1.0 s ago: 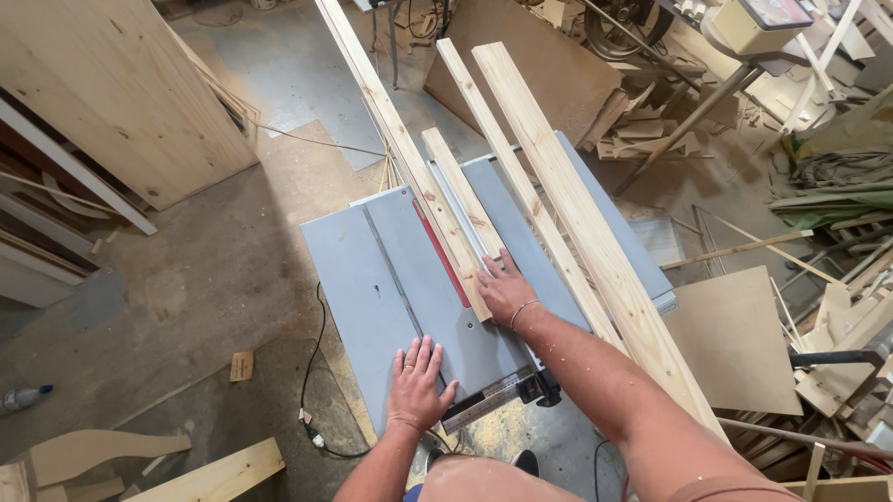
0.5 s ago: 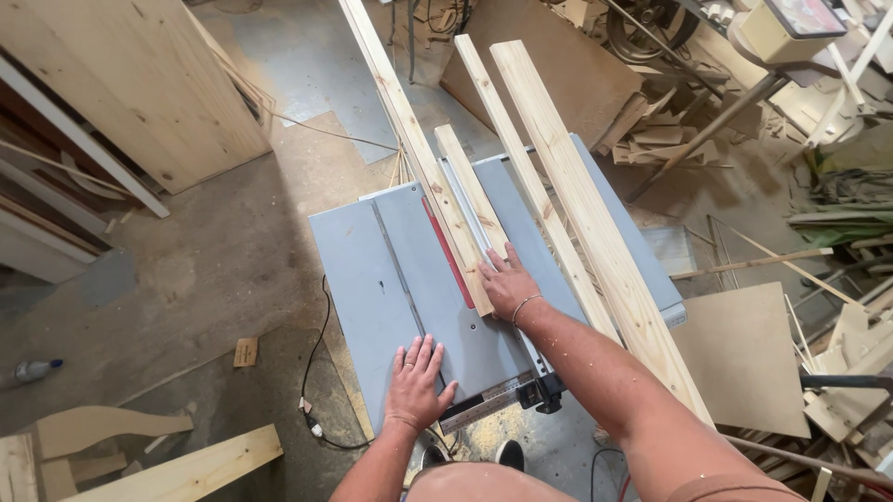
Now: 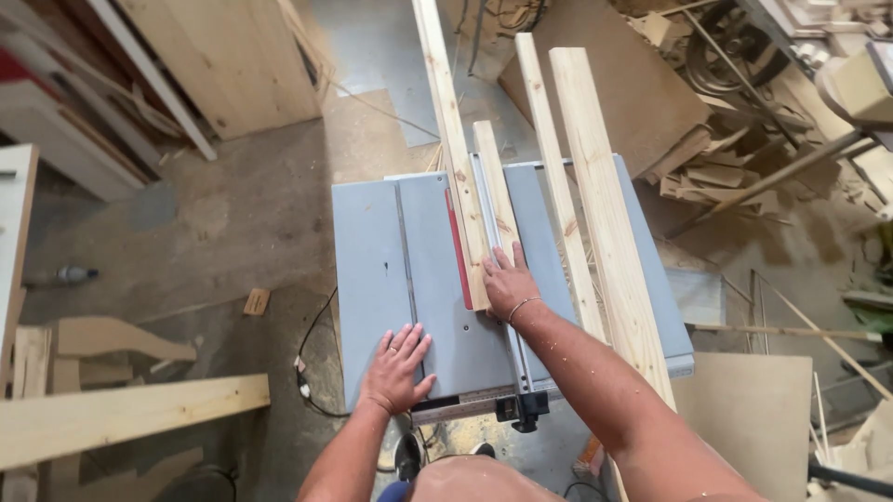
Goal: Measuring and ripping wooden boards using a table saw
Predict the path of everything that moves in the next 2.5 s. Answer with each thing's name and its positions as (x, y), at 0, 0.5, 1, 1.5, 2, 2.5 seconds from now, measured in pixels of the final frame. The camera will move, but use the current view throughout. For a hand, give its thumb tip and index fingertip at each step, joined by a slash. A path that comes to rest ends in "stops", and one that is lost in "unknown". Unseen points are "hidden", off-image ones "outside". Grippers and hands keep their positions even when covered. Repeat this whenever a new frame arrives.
long narrow pine board: (452, 135) (457, 144) (453, 120) (448, 111) stops
thin wooden strip: hidden hidden hidden (448, 158) (447, 150) (428, 138)
left hand: (434, 378)/(431, 335) (435, 372)/(428, 331) (440, 233)/(422, 216) (459, 163)/(447, 175) (456, 152)/(451, 163) (433, 139)/(432, 159)
right hand: (489, 313)/(488, 272) (487, 306)/(484, 261) (484, 291)/(481, 248) (483, 278)/(480, 243) (482, 269)/(479, 234) (481, 252)/(477, 218)

